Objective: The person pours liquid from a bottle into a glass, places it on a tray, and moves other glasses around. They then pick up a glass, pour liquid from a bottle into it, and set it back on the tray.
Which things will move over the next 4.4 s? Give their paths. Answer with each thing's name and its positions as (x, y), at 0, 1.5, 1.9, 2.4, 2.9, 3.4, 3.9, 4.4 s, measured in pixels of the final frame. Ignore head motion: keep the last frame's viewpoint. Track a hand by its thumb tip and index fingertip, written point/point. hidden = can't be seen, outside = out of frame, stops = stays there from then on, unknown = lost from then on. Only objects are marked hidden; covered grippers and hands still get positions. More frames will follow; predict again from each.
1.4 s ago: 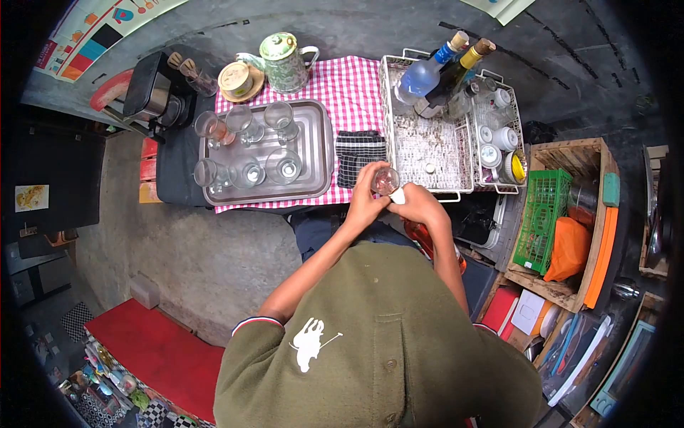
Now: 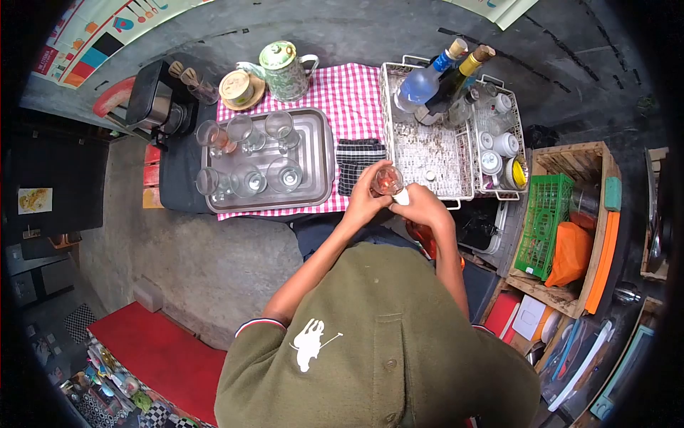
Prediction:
glass bottle of orange-red syrup: (421, 233) (425, 147) (420, 147) (421, 151) stops
clear drinking glass: (387, 181) (376, 153) (371, 151) (370, 153) (370, 158) (372, 162) (355, 158) (300, 164)
left hand: (386, 199)/(388, 163) (388, 170)/(376, 131) (385, 167)/(372, 130) (383, 168)/(370, 132) (383, 172)/(371, 137) (382, 177)/(372, 142) (371, 175)/(351, 140) (317, 178)/(290, 145)
right hand: (392, 208)/(398, 207) (432, 109)/(433, 118) (425, 117)/(429, 124) (422, 129)/(433, 121) (420, 140)/(436, 124) (451, 150)/(480, 130) (384, 175)/(386, 139) (309, 191)/(307, 140)

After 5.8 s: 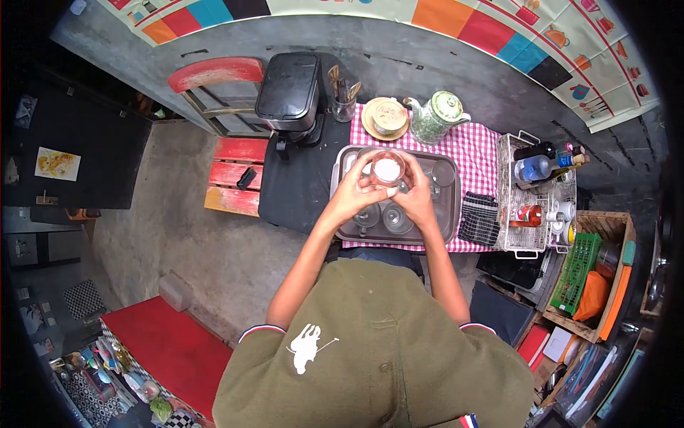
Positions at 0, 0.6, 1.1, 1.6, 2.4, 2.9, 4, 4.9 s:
clear drinking glass: (387, 170) (404, 167) (401, 170) (402, 172) (425, 172) (415, 182) (378, 183) (372, 183)
clear drinking glass: (358, 165) (358, 165) (367, 163) (365, 164) (378, 164) (380, 182) (361, 185) (358, 186)
left hand: (392, 192)/(383, 151) (372, 183)/(346, 145) (377, 180)/(363, 146) (376, 178)/(364, 149) (390, 185)/(373, 140) (394, 209)/(384, 156) (378, 203)/(360, 160) (375, 202)/(357, 160)
right hand: (380, 189)/(393, 151) (393, 182)/(410, 153) (391, 183)/(407, 157) (390, 184)/(409, 159) (408, 193)/(432, 155) (398, 204)/(423, 163) (368, 200)/(384, 162) (365, 202)/(378, 163)

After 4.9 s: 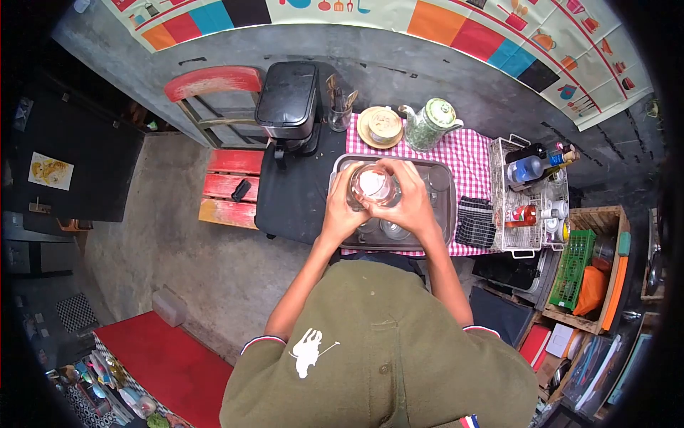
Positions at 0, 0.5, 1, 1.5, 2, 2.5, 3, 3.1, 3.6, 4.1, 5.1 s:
clear drinking glass: (376, 185) (372, 187) (371, 190) (371, 191) (371, 192) (370, 193) stops
clear drinking glass: (360, 190) (356, 193) (356, 195) (356, 197) (356, 198) (355, 199) (353, 200) stops
left hand: (378, 205)/(359, 164) (375, 207)/(356, 167) (375, 209)/(355, 169) (376, 210)/(355, 170) (374, 211)/(356, 171) (373, 211)/(354, 171) (375, 212)/(354, 172) stops

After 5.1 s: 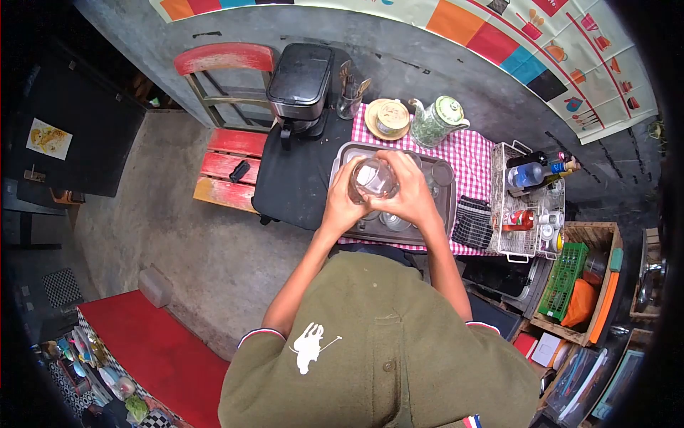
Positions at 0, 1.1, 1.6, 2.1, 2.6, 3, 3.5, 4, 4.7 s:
clear drinking glass: (376, 178) (404, 180) (439, 187) (464, 195) (471, 193) stops
clear drinking glass: (359, 186) (384, 188) (416, 194) (440, 199) (450, 199) stops
left hand: (377, 197)/(361, 158) (404, 202)/(387, 158) (432, 206)/(418, 165) (458, 214)/(441, 174) (467, 212)/(451, 173) stops
right hand: (370, 197)/(380, 157) (397, 201)/(406, 159) (433, 205)/(441, 164) (461, 215)/(466, 174) (469, 211)/(473, 172) (472, 209)/(475, 174) (472, 211)/(475, 176) (471, 213)/(474, 180) (468, 210)/(471, 175)

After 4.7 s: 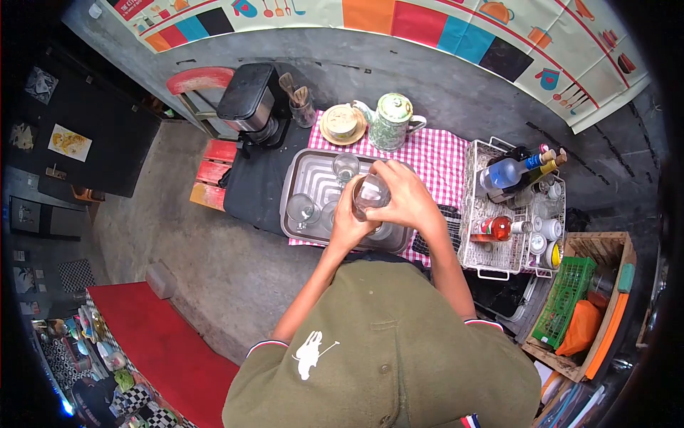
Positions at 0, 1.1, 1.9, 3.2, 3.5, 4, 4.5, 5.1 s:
clear drinking glass: (373, 193) (373, 190) (359, 188) (334, 157) (336, 173) (336, 189) stops
clear drinking glass: (361, 203) (363, 203) (354, 205) (297, 153) (307, 160) (312, 163) stops
left hand: (383, 217)/(361, 174) (383, 216)/(361, 173) (371, 215)/(354, 172) (304, 166)/(292, 136) (312, 171)/(301, 143) (317, 174)/(306, 145) stops
right hand: (371, 211)/(377, 171) (370, 209)/(378, 168) (360, 208)/(365, 169) (318, 166)/(343, 145) (319, 180)/(345, 160) (320, 194)/(347, 176) stops

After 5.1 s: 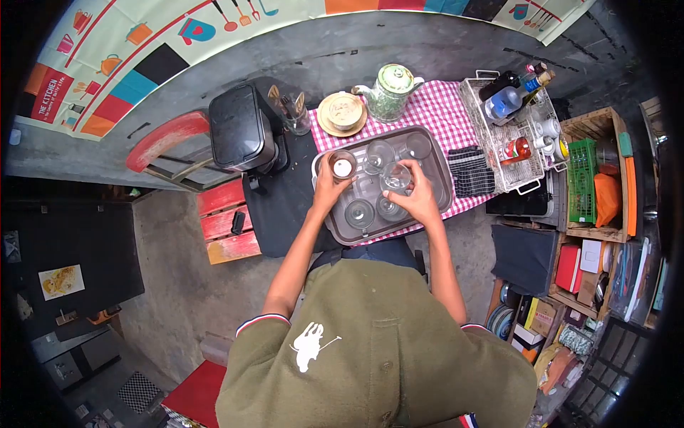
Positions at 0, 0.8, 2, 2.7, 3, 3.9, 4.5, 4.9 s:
glass bottle of orange-red syrup: (518, 150) (518, 150) (518, 150) (523, 147) (521, 148) (518, 148) (518, 143) (520, 135)
clear drinking glass: (398, 179) (405, 180) (501, 159) (508, 142) (508, 141) (507, 138) stops
left hand: (356, 178)/(332, 151) (349, 186)/(322, 156) (510, 171)/(497, 147) (515, 153)/(504, 130) (514, 153)/(506, 128) stops
right hand: (385, 193)/(399, 165) (395, 195)/(406, 164) (528, 172)/(523, 148) (534, 147)/(537, 132) (531, 139)/(532, 132) (526, 136)/(530, 141) (523, 125)/(527, 130) (523, 126)/(525, 123)

